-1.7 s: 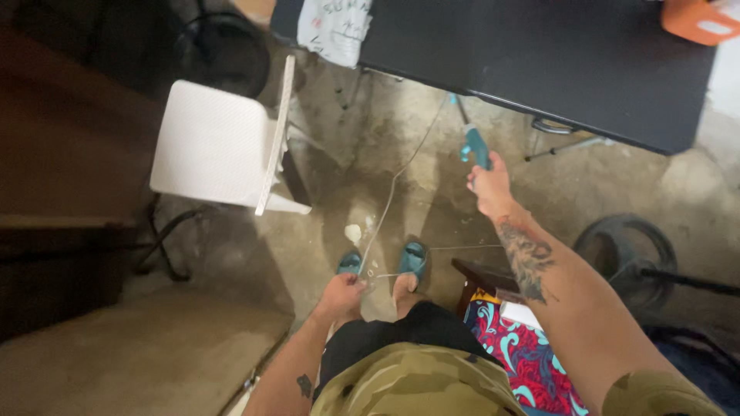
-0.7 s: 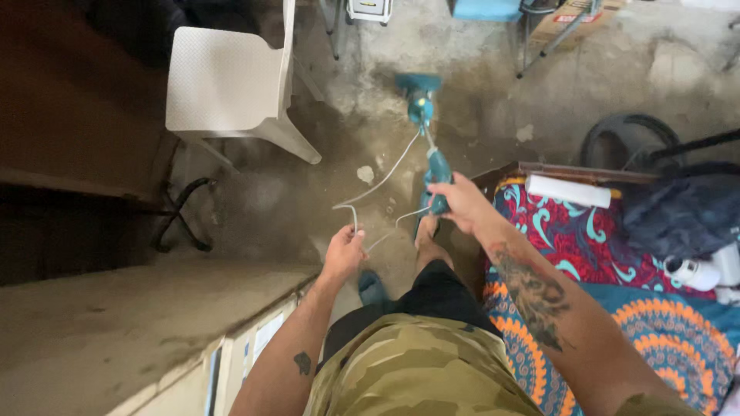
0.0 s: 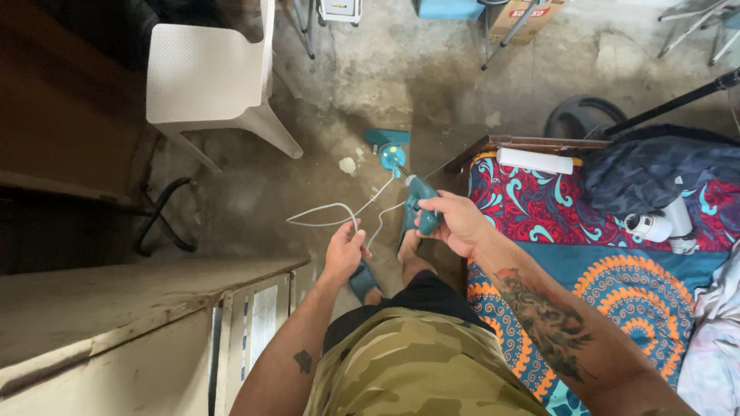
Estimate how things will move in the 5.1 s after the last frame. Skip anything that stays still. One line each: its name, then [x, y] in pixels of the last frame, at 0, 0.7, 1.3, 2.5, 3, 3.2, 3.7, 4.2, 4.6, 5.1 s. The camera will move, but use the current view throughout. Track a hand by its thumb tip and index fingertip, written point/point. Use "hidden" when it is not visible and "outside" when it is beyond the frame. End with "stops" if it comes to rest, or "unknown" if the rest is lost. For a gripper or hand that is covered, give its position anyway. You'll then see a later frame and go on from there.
teal stick vacuum cleaner: [394, 162] [403, 145] [422, 43] [468, 6] outside outside outside outside outside outside
white vacuum power cord: [341, 207] [343, 185] [366, 129] [393, 69] [408, 41] [398, 46] [401, 37] [409, 35] [394, 39] [401, 39]
left hand: [362, 232]/[360, 220] [360, 217]/[360, 207] [369, 164]/[369, 156] [396, 99]/[399, 93] [394, 73]/[398, 71] [389, 68]/[394, 66] [399, 66]/[403, 65] [400, 58]/[404, 57] [389, 62]/[393, 61] [394, 62]/[399, 60]
right hand: [424, 202]/[421, 202] [433, 175]/[429, 181] [466, 93]/[465, 93] [486, 53]/[488, 55] [504, 47]/[508, 49] [509, 48]/[513, 53] [482, 20]/[486, 26] [499, 28]/[507, 28] [482, 29]/[491, 32] [486, 34]/[493, 36]

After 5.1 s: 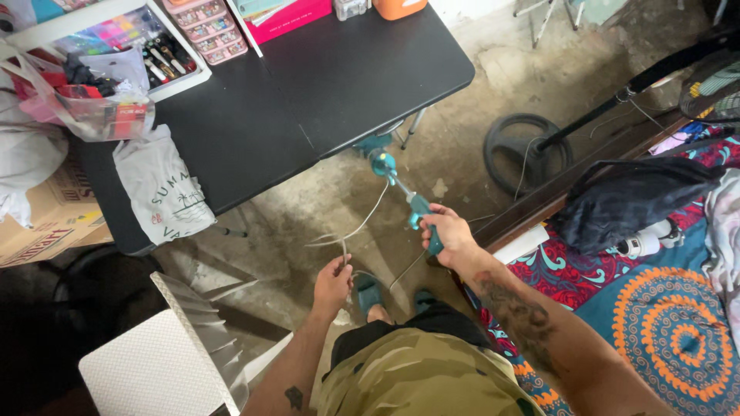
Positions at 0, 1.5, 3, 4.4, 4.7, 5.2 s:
teal stick vacuum cleaner: [384, 166] [429, 211] [432, 195] [463, 193] [472, 187] [483, 143]
white vacuum power cord: [341, 239] [367, 246] [383, 260] [372, 241] [377, 226] [409, 212]
left hand: [350, 267]/[351, 257] [384, 275]/[384, 266] [395, 290]/[394, 279] [373, 261]/[375, 253] [376, 254]/[378, 245] [408, 246]/[407, 237]
right hand: [425, 217]/[429, 206] [469, 262]/[465, 245] [477, 249]/[479, 239] [533, 269]/[537, 252] [559, 258]/[561, 242] [572, 212]/[575, 202]

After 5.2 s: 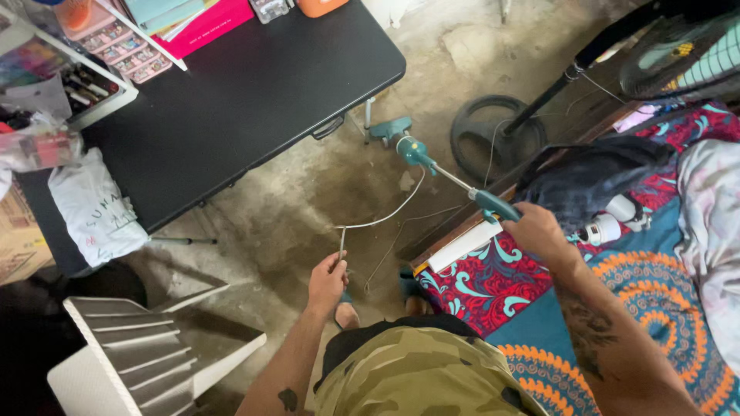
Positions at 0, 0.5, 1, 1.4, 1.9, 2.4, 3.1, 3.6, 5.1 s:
teal stick vacuum cleaner: [414, 153] [427, 144] [427, 152] [417, 120] [436, 140] [417, 125] [439, 181] [424, 156] [362, 220]
white vacuum power cord: [345, 228] [362, 239] [350, 240] [358, 217] [360, 231] [362, 222] [350, 243] [342, 236] [292, 245]
left hand: [343, 263]/[346, 252] [363, 268]/[363, 259] [360, 274]/[359, 265] [364, 263]/[364, 254] [366, 263]/[365, 254] [366, 264]/[366, 255] [364, 269]/[362, 259] [350, 268]/[350, 259] [289, 261]/[291, 250]
right hand: [506, 221]/[511, 210] [541, 171]/[546, 155] [510, 187]/[502, 173] [496, 171]/[486, 152] [542, 161]/[524, 142] [501, 187]/[492, 159] [498, 205]/[483, 195] [456, 213]/[456, 199] [371, 288]/[381, 276]

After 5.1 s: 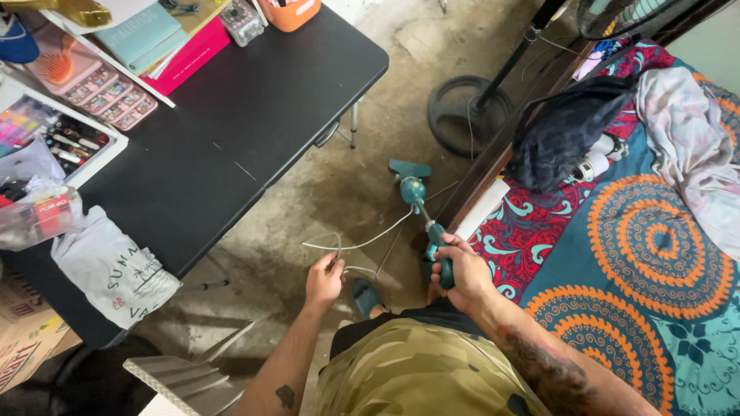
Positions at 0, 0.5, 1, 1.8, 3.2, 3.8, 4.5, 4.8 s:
teal stick vacuum cleaner: [413, 193] [412, 187] [427, 170] [413, 190] [418, 145] [419, 46] [410, 5] outside
white vacuum power cord: [339, 246] [338, 238] [343, 231] [340, 240] [362, 181] [402, 85] [405, 50] [402, 36]
left hand: [342, 261]/[339, 252] [342, 262]/[342, 253] [342, 261]/[341, 252] [343, 261]/[342, 253] [360, 202]/[361, 196] [396, 112]/[397, 108] [404, 66]/[406, 67] [400, 46]/[402, 50]
right hand: [443, 251]/[445, 239] [431, 232]/[437, 224] [421, 210]/[429, 202] [413, 263]/[415, 266] [494, 217]/[492, 207] [451, 124]/[457, 104] [440, 73]/[444, 63] [425, 48]/[428, 41]

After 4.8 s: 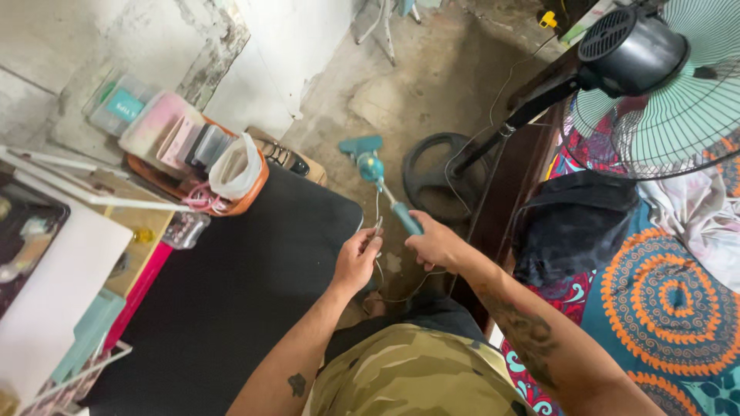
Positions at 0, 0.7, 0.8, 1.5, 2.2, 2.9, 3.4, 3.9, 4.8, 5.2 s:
teal stick vacuum cleaner: [371, 170] [368, 96] [370, 85] [381, 24] outside outside outside [377, 37] [397, 125] [409, 106]
white vacuum power cord: [379, 221] [369, 164] [365, 155] [353, 104] [344, 78] [341, 88] [348, 81] [358, 110] [357, 183] [360, 166]
left hand: [379, 240]/[383, 233] [361, 181]/[368, 179] [359, 175]/[366, 173] [358, 114]/[366, 115] [354, 109]/[354, 110] [352, 115]/[351, 116] [355, 116]/[354, 115] [362, 120]/[360, 119] [363, 205]/[363, 202] [373, 206]/[373, 202]
right hand: [409, 242]/[410, 214] [414, 166]/[415, 150] [417, 153]/[419, 139] [409, 72]/[411, 63] [386, 11]/[388, 7] [373, 27]/[377, 23] [391, 40]/[395, 50] [399, 83]/[400, 87] [403, 156]/[407, 158] [440, 139]/[442, 140]

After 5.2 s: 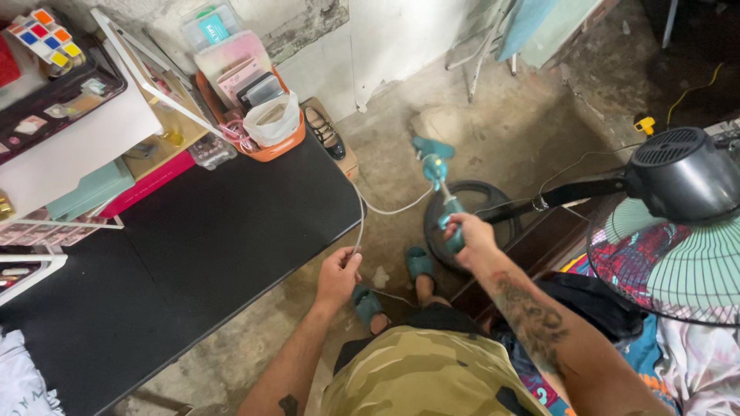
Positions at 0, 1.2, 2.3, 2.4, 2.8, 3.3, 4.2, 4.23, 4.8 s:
teal stick vacuum cleaner: [436, 171] [489, 108] [439, 113] [436, 113] [447, 156] [421, 118] [402, 102] [403, 105] [437, 142]
white vacuum power cord: [363, 210] [418, 179] [389, 188] [383, 187] [387, 216] [385, 201] [372, 194] [373, 195] [379, 215]
left hand: [358, 255]/[361, 249] [396, 226]/[397, 222] [385, 222]/[385, 219] [384, 223]/[383, 219] [386, 224]/[385, 219] [388, 229]/[388, 224] [380, 227]/[378, 222] stops
right hand: [452, 215]/[454, 217] [487, 172]/[488, 178] [503, 186]/[503, 182] [490, 186]/[491, 182] [577, 184]/[569, 170] [543, 136]/[539, 118] [496, 140]/[494, 127] [498, 142]/[496, 131] [578, 121]/[559, 109]

